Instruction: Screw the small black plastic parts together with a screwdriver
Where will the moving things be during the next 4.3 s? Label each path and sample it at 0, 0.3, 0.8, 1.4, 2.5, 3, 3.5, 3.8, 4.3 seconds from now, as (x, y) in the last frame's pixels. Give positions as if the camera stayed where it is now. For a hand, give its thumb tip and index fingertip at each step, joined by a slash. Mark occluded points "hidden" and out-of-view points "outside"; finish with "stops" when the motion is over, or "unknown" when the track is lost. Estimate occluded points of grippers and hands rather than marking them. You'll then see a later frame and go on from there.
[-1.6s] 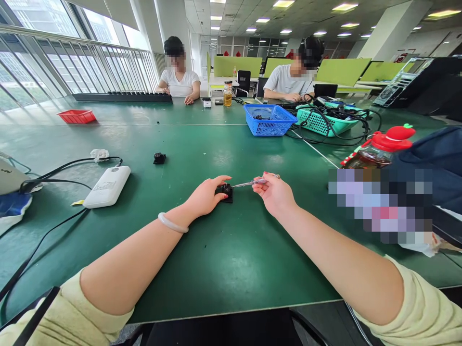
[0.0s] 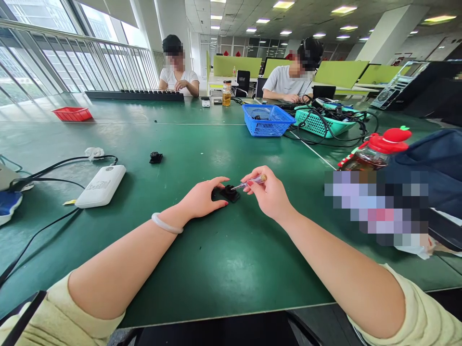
black plastic housing part: (227, 194) (234, 189) (229, 189) (231, 189) (224, 190) (219, 192) (175, 178) (149, 172) (142, 176)
flat black plastic frame: hidden hidden hidden hidden (204, 191) (195, 184) hidden hidden hidden
left hand: (227, 202)/(229, 179) (228, 198)/(228, 179) (229, 195)/(234, 176) (229, 196)/(234, 181) (201, 178)/(204, 178) (225, 195)/(228, 189) (179, 179)/(180, 177) (155, 174)/(155, 171) (144, 176)/(147, 166)
right hand: (245, 179)/(249, 180) (255, 173)/(259, 175) (239, 186)/(239, 186) (241, 182)/(240, 184) (247, 177)/(248, 180) (249, 175)/(249, 179) (251, 174)/(252, 178) (251, 176)/(253, 183) (248, 177)/(251, 183)

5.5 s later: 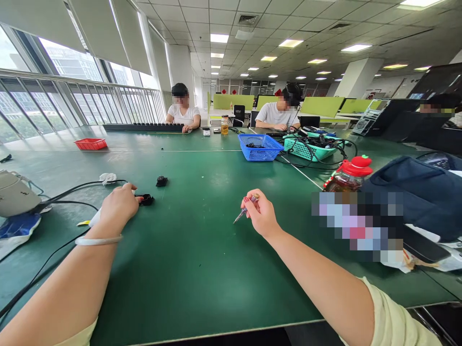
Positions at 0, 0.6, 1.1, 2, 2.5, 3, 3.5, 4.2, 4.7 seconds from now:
black plastic housing part: (147, 200) (147, 200) (147, 200) (147, 200) (147, 200) (147, 200) (147, 200) (152, 197) (190, 202)
flat black plastic frame: (138, 200) (142, 192) (142, 190) hidden hidden (139, 199) (141, 199) hidden hidden
left hand: (142, 195)/(136, 190) (142, 189)/(144, 186) (140, 191)/(145, 181) (145, 186)/(140, 189) (151, 189)/(144, 194) (139, 185)/(135, 193) (143, 204)/(142, 204) (149, 202)/(148, 191) (191, 208)/(191, 192)

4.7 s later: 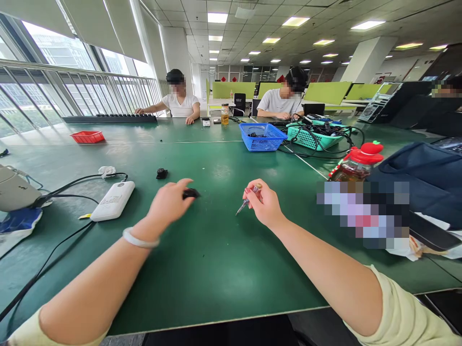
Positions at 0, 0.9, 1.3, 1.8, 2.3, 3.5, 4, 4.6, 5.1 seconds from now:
small screwdriver with clear handle: (247, 200) (249, 212) (234, 234) (251, 209) (247, 217) (248, 216) (249, 218) (244, 225) (250, 211)
black plastic housing part: (191, 193) (226, 210) stops
left hand: (192, 199)/(191, 183) (229, 215)/(229, 204) stops
right hand: (245, 188)/(247, 193) (239, 208)/(242, 218) (218, 243)/(233, 243) (259, 198)/(248, 216) (245, 212)/(243, 224) (244, 210)/(242, 223) (244, 209)/(244, 224) (231, 223)/(239, 232) (237, 205)/(244, 220)

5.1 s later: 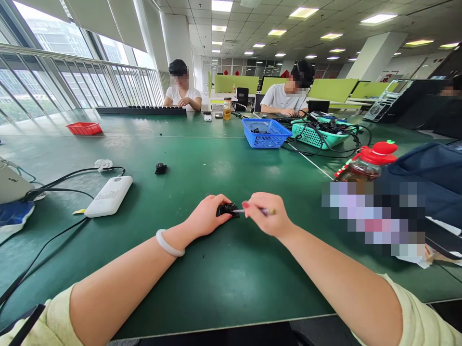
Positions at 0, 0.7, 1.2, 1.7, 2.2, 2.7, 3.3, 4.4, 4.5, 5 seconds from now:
small screwdriver with clear handle: (254, 211) (240, 238) (256, 202) (253, 210) (258, 197) (251, 207) (253, 204) (250, 201) (254, 199) (263, 188)
left hand: (229, 215)/(230, 206) (227, 215)/(232, 206) (230, 215)/(232, 206) (230, 215)/(232, 206) (230, 215)/(231, 194) (229, 217)/(234, 196) (227, 216)/(231, 195) (228, 215)/(232, 197) (228, 216)/(232, 197) (222, 202)/(226, 191)
right hand: (241, 205)/(248, 221) (222, 246)/(240, 239) (256, 182)/(255, 207) (247, 203)/(249, 220) (250, 186)/(252, 204) (236, 199)/(246, 214) (242, 189)/(250, 211) (241, 186)/(247, 208) (244, 184)/(248, 206) (254, 180)/(255, 193)

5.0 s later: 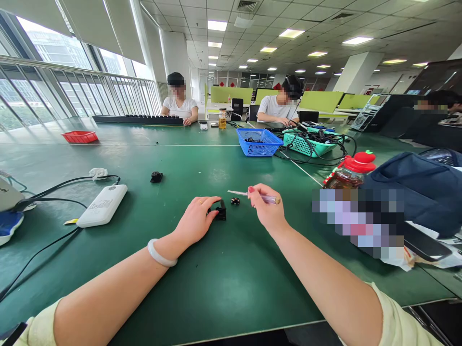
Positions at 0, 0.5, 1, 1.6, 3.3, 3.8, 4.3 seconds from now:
small screwdriver with clear handle: (255, 196) (241, 194) (242, 195) (241, 198) (247, 202) stops
black plastic housing part: (220, 212) (220, 213) (217, 218) (166, 194) (143, 199) stops
flat black plastic frame: (215, 204) (193, 203) (187, 214) (187, 214) hidden (133, 201) (134, 201)
left hand: (216, 210)/(220, 199) (200, 204)/(199, 200) (225, 220)/(229, 206) (171, 192)/(170, 191) unknown
right hand: (246, 188)/(248, 201) (236, 198)/(235, 196) (234, 199)/(235, 196) (236, 202)/(234, 198) (241, 197)/(243, 209) stops

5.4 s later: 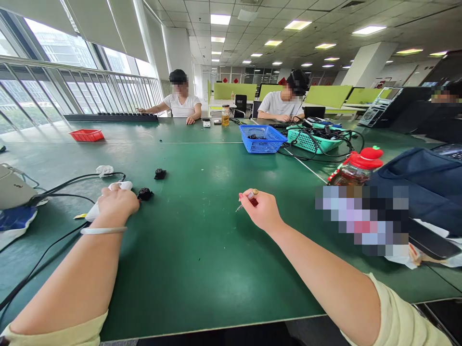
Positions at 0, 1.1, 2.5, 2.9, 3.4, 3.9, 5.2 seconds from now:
small screwdriver with clear handle: (247, 201) (246, 201) (236, 216) (235, 220) (233, 223) (234, 223) (225, 232)
black plastic housing part: (145, 194) (147, 191) (222, 208) stops
left hand: (138, 201)/(129, 189) (154, 193)/(145, 191) (225, 213)/(229, 203) (223, 213)/(229, 203) stops
right hand: (241, 195)/(244, 208) (240, 195)/(242, 208) (232, 212)/(230, 218) (229, 218)/(230, 223) (227, 222)/(227, 226) (229, 221)/(228, 224) (214, 251)/(224, 237)

